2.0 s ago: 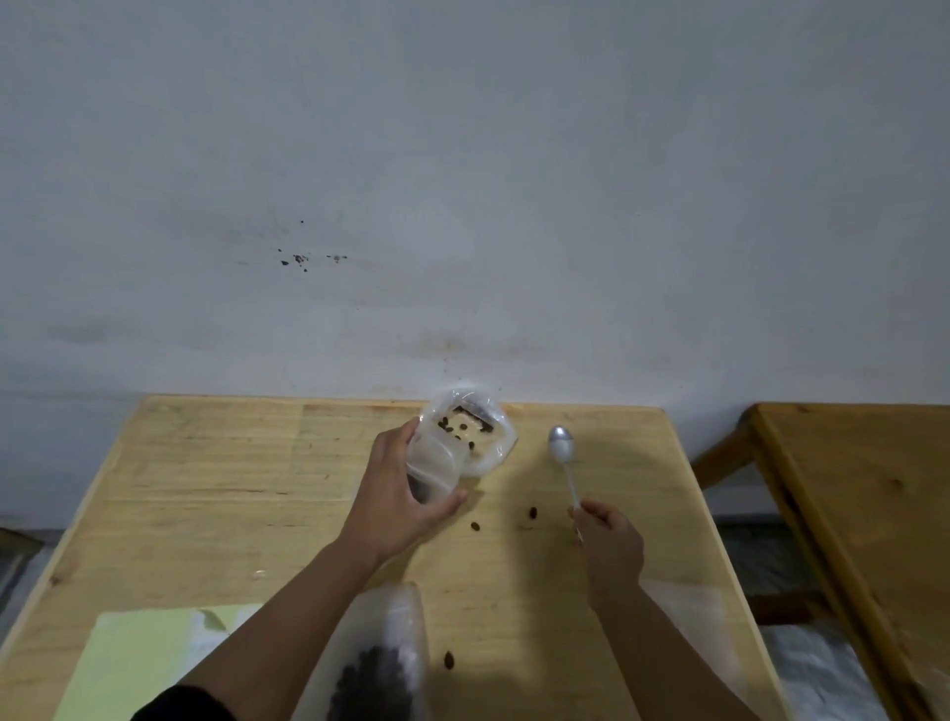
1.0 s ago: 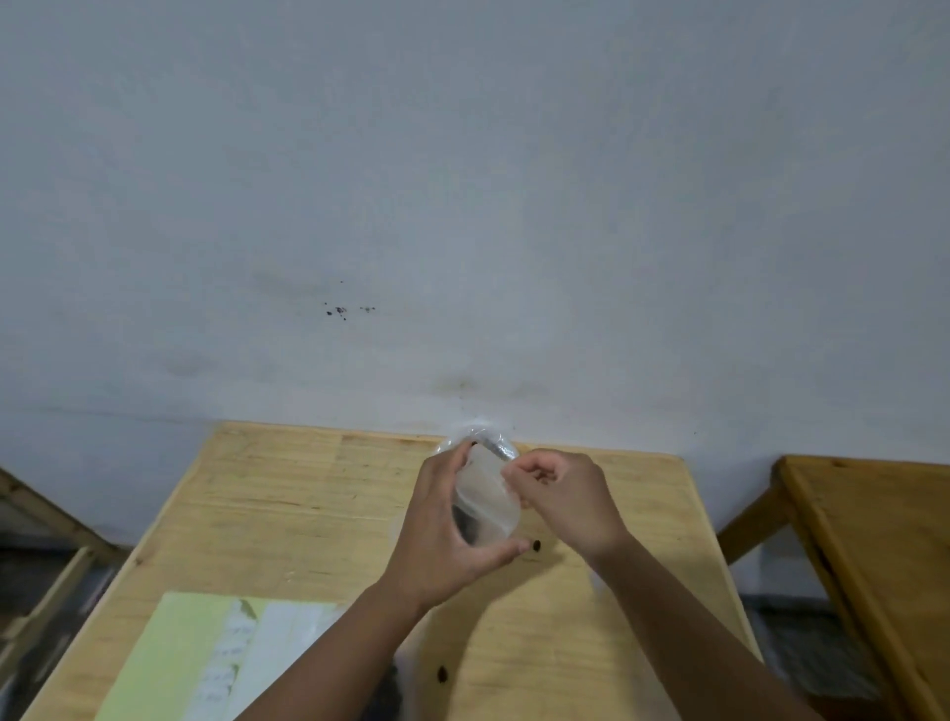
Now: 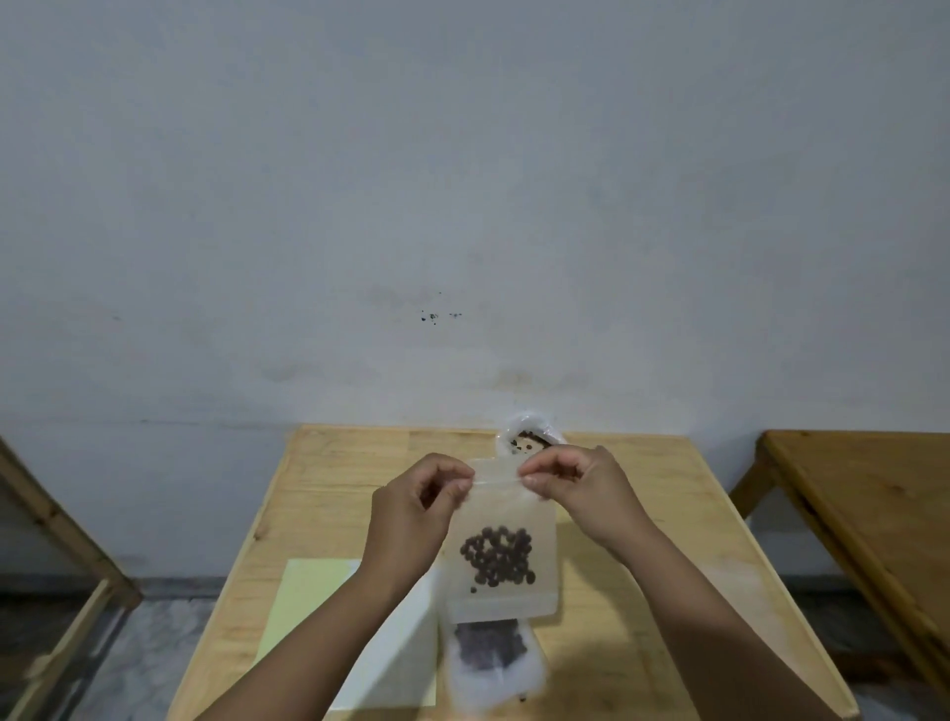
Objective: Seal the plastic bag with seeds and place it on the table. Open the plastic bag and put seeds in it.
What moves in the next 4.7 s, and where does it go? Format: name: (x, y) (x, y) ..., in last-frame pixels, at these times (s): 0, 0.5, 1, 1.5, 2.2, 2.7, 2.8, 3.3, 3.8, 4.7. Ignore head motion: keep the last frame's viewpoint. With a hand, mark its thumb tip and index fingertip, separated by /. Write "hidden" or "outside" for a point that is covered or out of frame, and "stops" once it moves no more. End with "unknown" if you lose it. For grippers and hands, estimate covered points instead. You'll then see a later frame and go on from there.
clear zip bag with seeds: (500, 541) (491, 559) (487, 578) (482, 599) (486, 622) (496, 607) stops
clear zip bag: (750, 610) (750, 610) (750, 610) (750, 610) (750, 610) (750, 610) (750, 610) (750, 610) (722, 627) (731, 631)
left hand: (464, 483)/(474, 477) (467, 499)/(471, 498) (476, 517)/(479, 515) (462, 529)/(463, 523) (467, 603)/(456, 573) (515, 577)/(505, 521) (541, 550)/(537, 507) (695, 569)/(694, 529) (721, 592)/(699, 547) (707, 570)/(724, 566)
right hand: (521, 480)/(519, 473) (497, 492)/(500, 484) (486, 517)/(490, 510) (499, 582)/(502, 579) (505, 591)/(505, 569) (554, 620)/(562, 571) (585, 605)/(596, 561) (752, 582)/(770, 549) (748, 626)/(759, 590) (749, 609)/(764, 564)

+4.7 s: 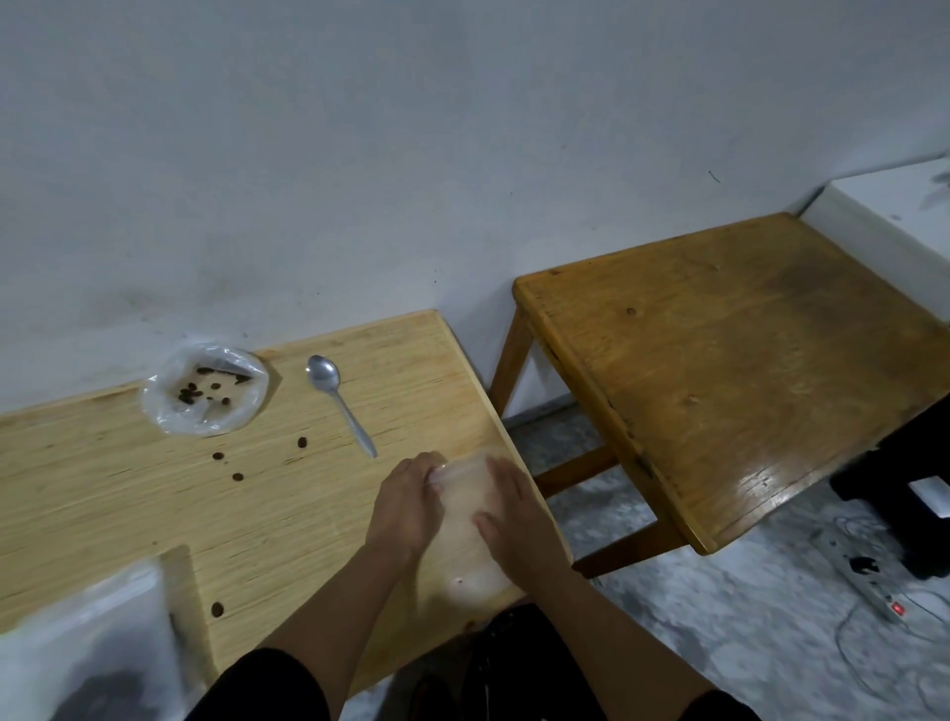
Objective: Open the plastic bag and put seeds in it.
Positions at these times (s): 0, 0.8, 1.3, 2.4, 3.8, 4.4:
clear zip bag: (468, 528) (114, 428) (12, 426) (82, 365) (31, 425) (62, 430)
left hand: (431, 482)/(449, 470) (141, 413)/(112, 375) (53, 404)/(61, 385) (100, 352)/(113, 331) (140, 461)/(41, 338) (152, 463)/(44, 353)
right hand: (474, 509)/(491, 452) (144, 397)/(114, 418) (39, 420)/(33, 405) (99, 381)/(91, 342) (99, 383)/(62, 368) (117, 408)/(50, 415)

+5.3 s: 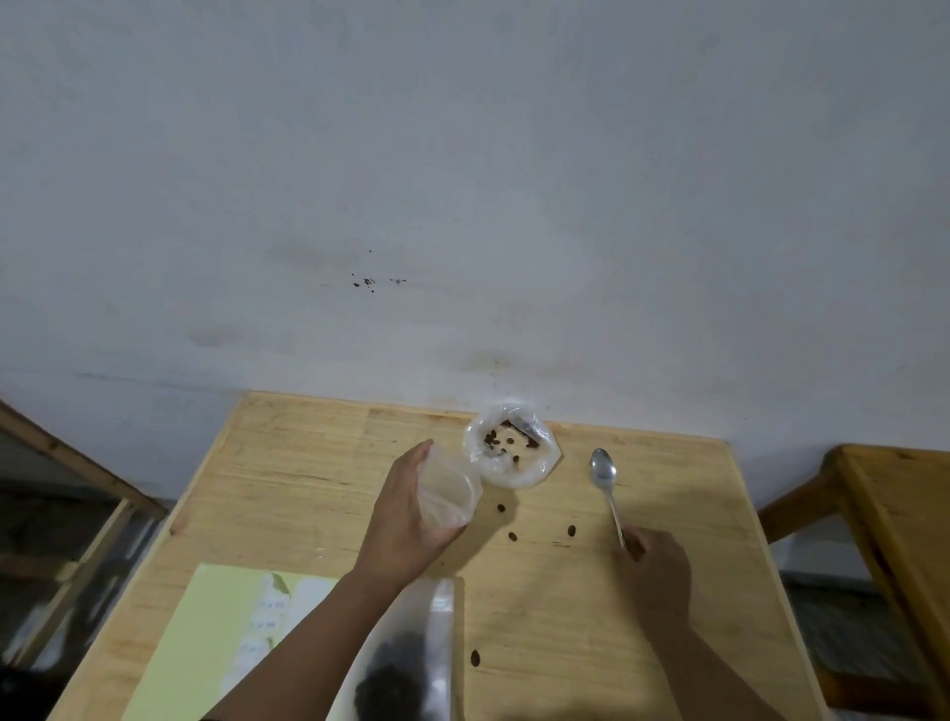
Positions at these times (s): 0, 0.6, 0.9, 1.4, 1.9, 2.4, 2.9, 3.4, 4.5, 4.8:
metal spoon: (612, 500) (613, 492) (541, 482) (543, 464) (545, 457) (540, 461) (537, 454) (563, 448) (551, 464) (546, 446)
clear zip bag: (442, 491) (412, 488) (432, 497) (471, 476) (483, 461) stops
left hand: (474, 518)/(431, 440) (450, 509)/(394, 442) (466, 514)/(420, 450) (504, 486)/(468, 436) (513, 472)/(478, 425) (514, 482)/(480, 428) stops
right hand: (621, 556)/(620, 551) (614, 535)/(612, 533) (571, 504)/(561, 501) (563, 475)/(554, 480) (563, 474)/(553, 478) (562, 481)/(549, 480) (556, 479)/(550, 469) (611, 470)/(586, 461) (590, 479)/(574, 471) (572, 472)/(561, 465)

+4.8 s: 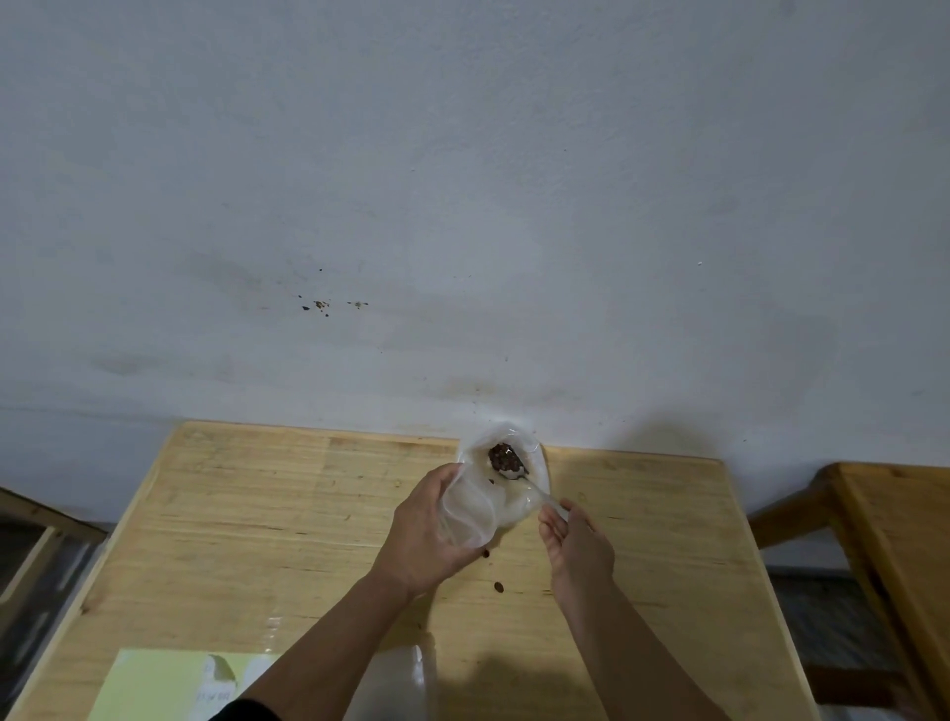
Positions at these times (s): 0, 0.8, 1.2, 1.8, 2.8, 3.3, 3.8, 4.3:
metal spoon: (537, 489) (561, 491) (542, 498) (551, 517) (553, 494) (548, 490) (544, 510) (538, 487)
right hand: (565, 513)/(553, 503) (615, 505)/(591, 498) (597, 498)/(569, 496) (597, 527)/(577, 518) (602, 513)/(583, 505) (608, 488)/(577, 489) (596, 520)/(575, 509) (577, 504)/(561, 502)

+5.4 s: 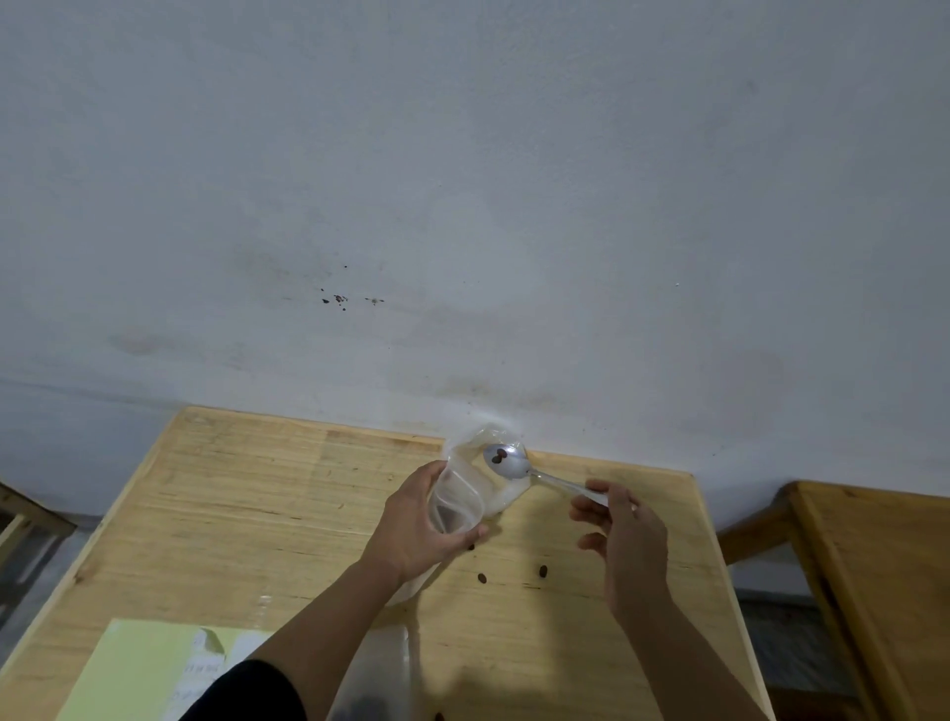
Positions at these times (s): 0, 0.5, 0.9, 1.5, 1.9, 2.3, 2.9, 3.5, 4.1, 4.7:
metal spoon: (555, 482) (556, 481) (530, 492) (527, 490) (534, 501) (535, 500) (573, 510) (563, 513) (570, 507) (570, 507)
clear zip bag: (454, 505) (456, 506) (459, 521) (453, 511) (460, 507) (437, 508) (430, 509) (435, 507) (432, 522) (381, 621)
rolled-down plastic seed supply bag: (488, 464) (488, 464) (494, 470) (488, 465) (493, 461) (472, 467) stops
left hand: (493, 528)/(449, 460) (494, 527)/(450, 458) (496, 550)/(459, 472) (488, 533)/(449, 464) (497, 530)/(456, 459) (479, 529)/(432, 457) (467, 533)/(424, 466) (473, 532)/(428, 463) (468, 557)/(426, 441) (348, 515)/(320, 492)
right hand: (609, 489)/(583, 484) (611, 489)/(583, 484) (557, 519)/(546, 505) (559, 511)/(545, 504) (574, 513)/(554, 508) (579, 520)/(561, 513) (576, 560)/(575, 546) (580, 551)/(584, 553) (455, 473)/(452, 491) (444, 525)/(453, 503)

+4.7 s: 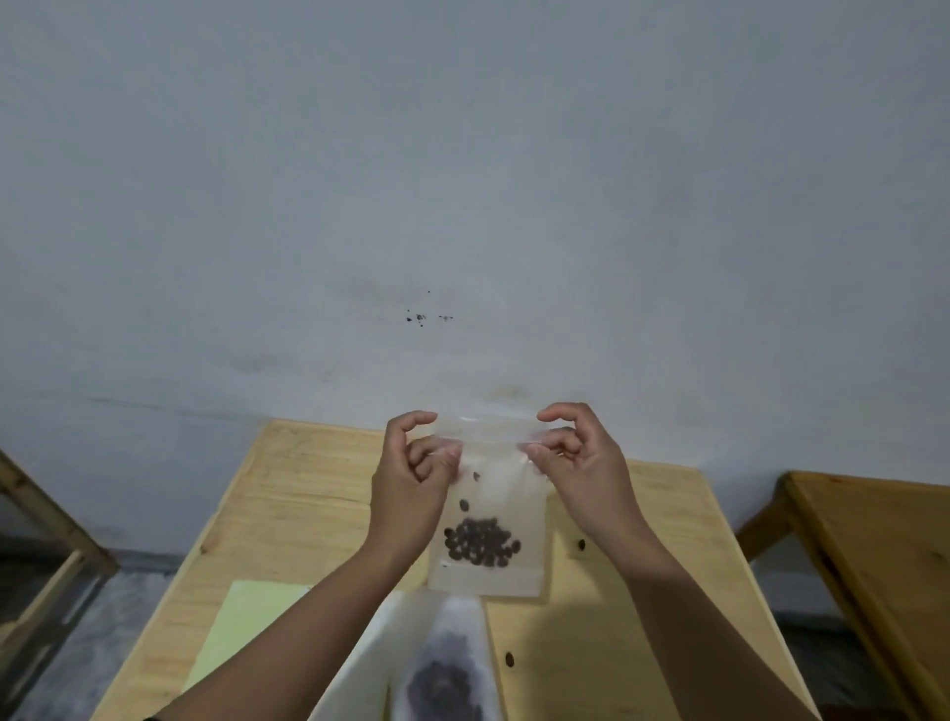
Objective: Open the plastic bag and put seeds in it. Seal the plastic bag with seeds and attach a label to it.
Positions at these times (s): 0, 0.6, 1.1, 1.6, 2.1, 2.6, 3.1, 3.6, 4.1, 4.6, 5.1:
clear zip bag: (488, 510) (509, 602) outside (207, 698) (102, 660) (113, 692) (119, 695) (138, 654) (135, 617) (102, 607) (84, 618)
small white label: hidden hidden hidden hidden hidden hidden hidden (229, 584) (167, 549) (127, 543) (97, 568)
left hand: (456, 447)/(443, 423) (459, 512)/(483, 514) (417, 638)/(430, 630) (212, 586)/(200, 590) (139, 571)/(134, 567) (130, 609)/(136, 602) (135, 620)/(143, 611) (156, 576)/(164, 563) (142, 527)/(159, 517) (124, 537)/(130, 511) (113, 547)/(115, 531)
right hand: (526, 446)/(536, 420) (544, 498)/(553, 488) (459, 620)/(451, 641) (220, 589)/(211, 589) (161, 551)/(144, 545) (302, 663)/(318, 648) (303, 669)/(303, 679) (248, 586)/(238, 598) (194, 537)/(186, 550) (135, 557)/(133, 547) (110, 569)/(91, 568)

